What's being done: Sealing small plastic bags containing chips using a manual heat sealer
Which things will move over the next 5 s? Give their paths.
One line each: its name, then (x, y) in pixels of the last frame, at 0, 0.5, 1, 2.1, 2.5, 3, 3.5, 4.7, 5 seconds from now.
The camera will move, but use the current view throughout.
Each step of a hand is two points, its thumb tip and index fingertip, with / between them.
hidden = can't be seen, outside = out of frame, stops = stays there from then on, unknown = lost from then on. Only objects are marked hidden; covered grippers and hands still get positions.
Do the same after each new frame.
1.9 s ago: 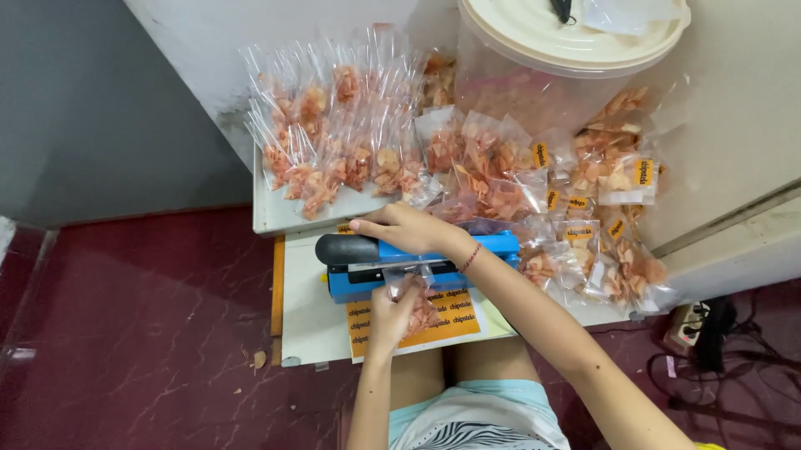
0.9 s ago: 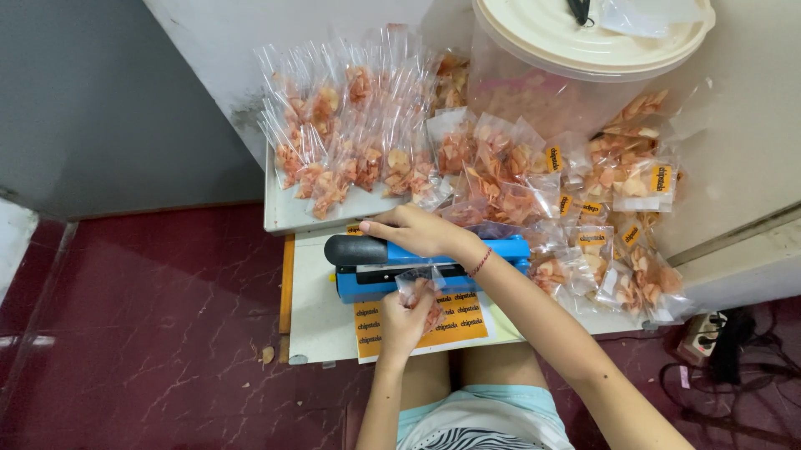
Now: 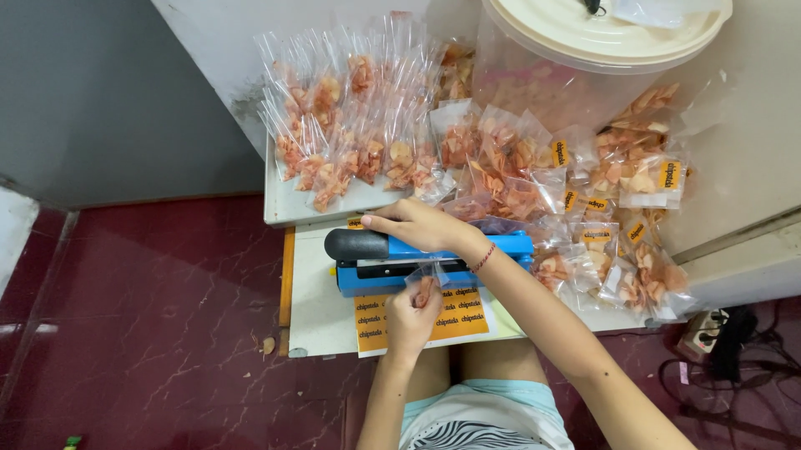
small clear bag of chips: (427, 292) (429, 294) (431, 309) (398, 307) (420, 306) (425, 339) (431, 326) (410, 318) (385, 322)
left hand: (434, 285)/(428, 311) (433, 284)/(430, 308) (435, 294)/(435, 318) (405, 305)/(394, 277) (435, 324)/(411, 280) (424, 310)/(425, 292) (429, 304)/(430, 299) (408, 308)/(408, 300) (355, 303)/(360, 298)
right hand: (366, 222)/(362, 231) (367, 222)/(363, 232) (364, 221)/(362, 231) (407, 328)/(407, 271) (432, 291)/(413, 274) (442, 307)/(429, 300) (439, 294)/(440, 300) (434, 293)/(433, 295) (463, 292)/(461, 305)

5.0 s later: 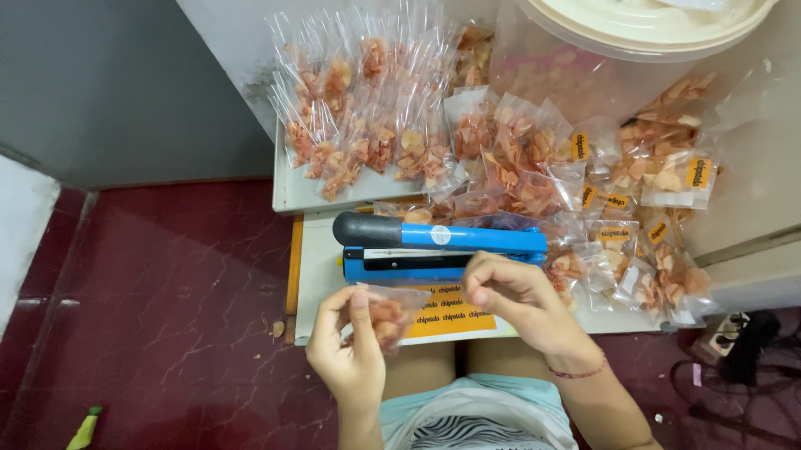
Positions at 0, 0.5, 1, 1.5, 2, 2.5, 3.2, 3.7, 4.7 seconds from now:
small clear bag of chips: (389, 318) (424, 322) (439, 332) (448, 330) (429, 324) (441, 328) (505, 340) (515, 335) (501, 324)
left hand: (359, 297)/(364, 292) (400, 296)/(403, 293) (414, 309)/(411, 285) (422, 298)/(424, 285) (397, 294)/(399, 283) (412, 299)/(413, 289) (497, 304)/(500, 300) (498, 302)/(502, 297) (485, 301)/(485, 294)
right hand: (471, 291)/(469, 304) (461, 306)/(456, 300) (466, 304)/(465, 302) (474, 296)/(467, 303) (483, 328)/(491, 328) (508, 362)/(519, 367) (560, 359)/(565, 357) (547, 317)/(528, 292) (513, 300)/(520, 296)

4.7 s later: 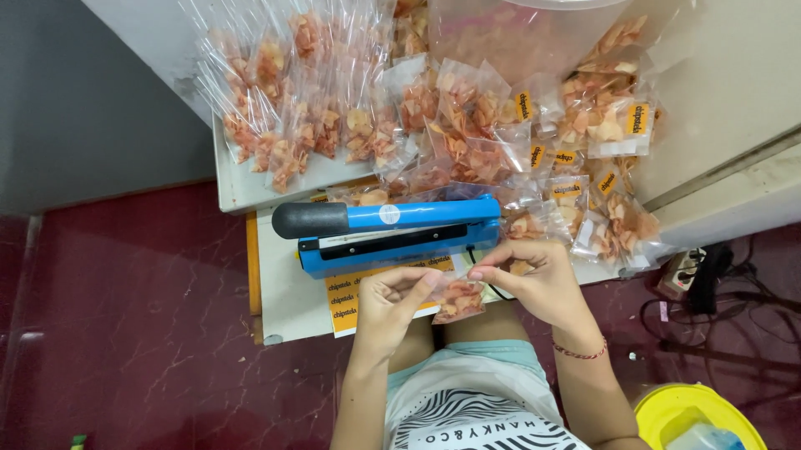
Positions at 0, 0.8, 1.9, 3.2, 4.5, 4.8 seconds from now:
small clear bag of chips: (458, 296) (445, 293) (435, 290) (439, 283) (454, 290) (481, 276)
left hand: (440, 275)/(441, 269) (440, 281)/(440, 274) (428, 282)/(430, 273) (434, 279)/(438, 268) (414, 256)/(429, 261) (450, 242)/(454, 246)
right hand: (467, 270)/(473, 266) (465, 274)/(460, 262) (453, 278)/(452, 261) (455, 255)/(451, 255) (465, 262)/(449, 256) (497, 253)/(485, 243)

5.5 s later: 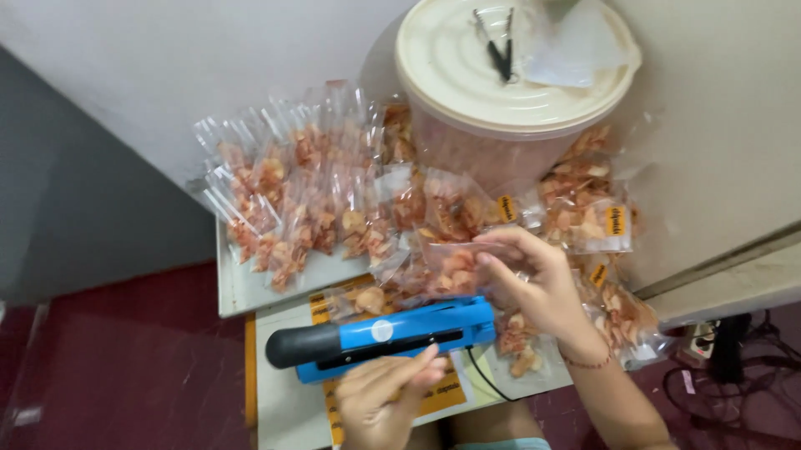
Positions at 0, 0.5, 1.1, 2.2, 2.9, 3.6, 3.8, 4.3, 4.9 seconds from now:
small clear bag of chips: (458, 271) (362, 289) (360, 283) (361, 298) stops
small clear bag of chips: (269, 175) (269, 175) (269, 175) (269, 175) (269, 175) (269, 175) (269, 172) (240, 193) (380, 388)
left hand: (439, 367)/(436, 349) (265, 242)/(282, 232) (333, 301)/(342, 282) (317, 262)/(325, 267) (283, 245)/(278, 239) (254, 225)/(254, 214) (263, 208)/(265, 195) (211, 214)/(201, 182) (362, 386)/(376, 354)
right hand: (482, 260)/(476, 242) (361, 276)/(358, 267) (376, 264)/(367, 262) (337, 293)/(346, 290) (348, 291)/(349, 291) (283, 164)/(278, 118) (290, 160)/(289, 153) (255, 149)/(252, 111) (388, 366)/(365, 291)

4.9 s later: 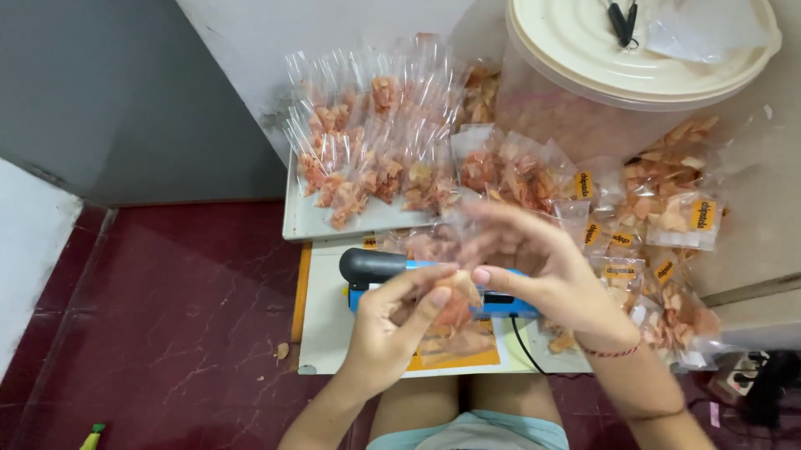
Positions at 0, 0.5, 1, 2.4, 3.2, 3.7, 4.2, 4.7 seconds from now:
small clear bag of chips: (453, 304) (460, 329) (469, 353) (449, 355) (449, 363) (447, 360) (449, 357) (462, 362)
left hand: (443, 294)/(454, 273) (442, 310)/(450, 277) (432, 322)/(447, 318) (438, 346)/(418, 302) (433, 350)/(415, 309) (431, 349)/(413, 310) (432, 348)/(418, 311) (460, 354)/(451, 321)
right hand: (474, 277)/(462, 208) (485, 301)/(477, 287) (494, 320)/(487, 306) (481, 323)/(484, 324) (493, 365)/(503, 359) (496, 410)/(539, 412) (497, 429)/(511, 415) (477, 349)/(475, 344)

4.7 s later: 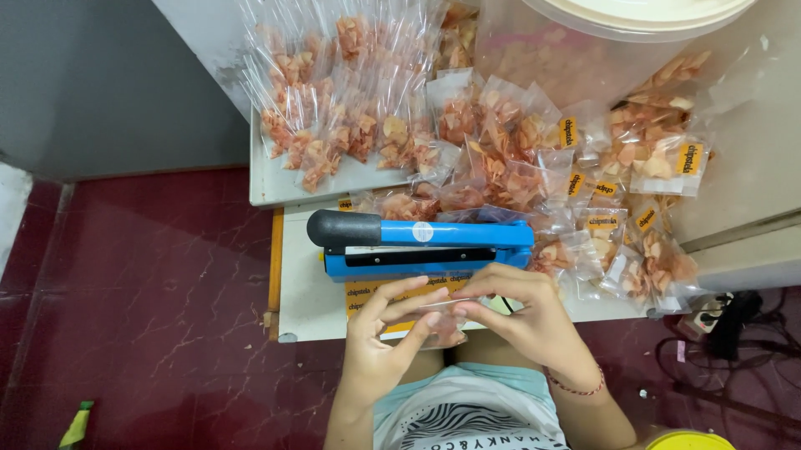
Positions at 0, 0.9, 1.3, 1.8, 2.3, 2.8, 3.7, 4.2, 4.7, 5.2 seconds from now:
small clear bag of chips: (441, 324) (443, 321) (439, 327) (435, 324) (436, 307) (438, 313) (442, 324) (439, 321) (434, 325) (419, 302)
left hand: (437, 316)/(427, 282) (436, 308)/(443, 291) (422, 304)/(432, 297) (413, 300)/(425, 293) (400, 297)/(436, 270) (451, 303)/(462, 294) (465, 328)/(465, 328) (470, 339)/(443, 338) (452, 319)/(453, 326) (431, 284)/(435, 272)
right hand: (455, 310)/(454, 304) (450, 308)/(448, 299) (448, 311)/(456, 307) (456, 303)/(454, 301) (463, 291)/(464, 293) (457, 282)/(458, 286) (425, 296)/(470, 304) (422, 280)/(466, 295) (408, 279)/(456, 292) (330, 212)/(332, 201)

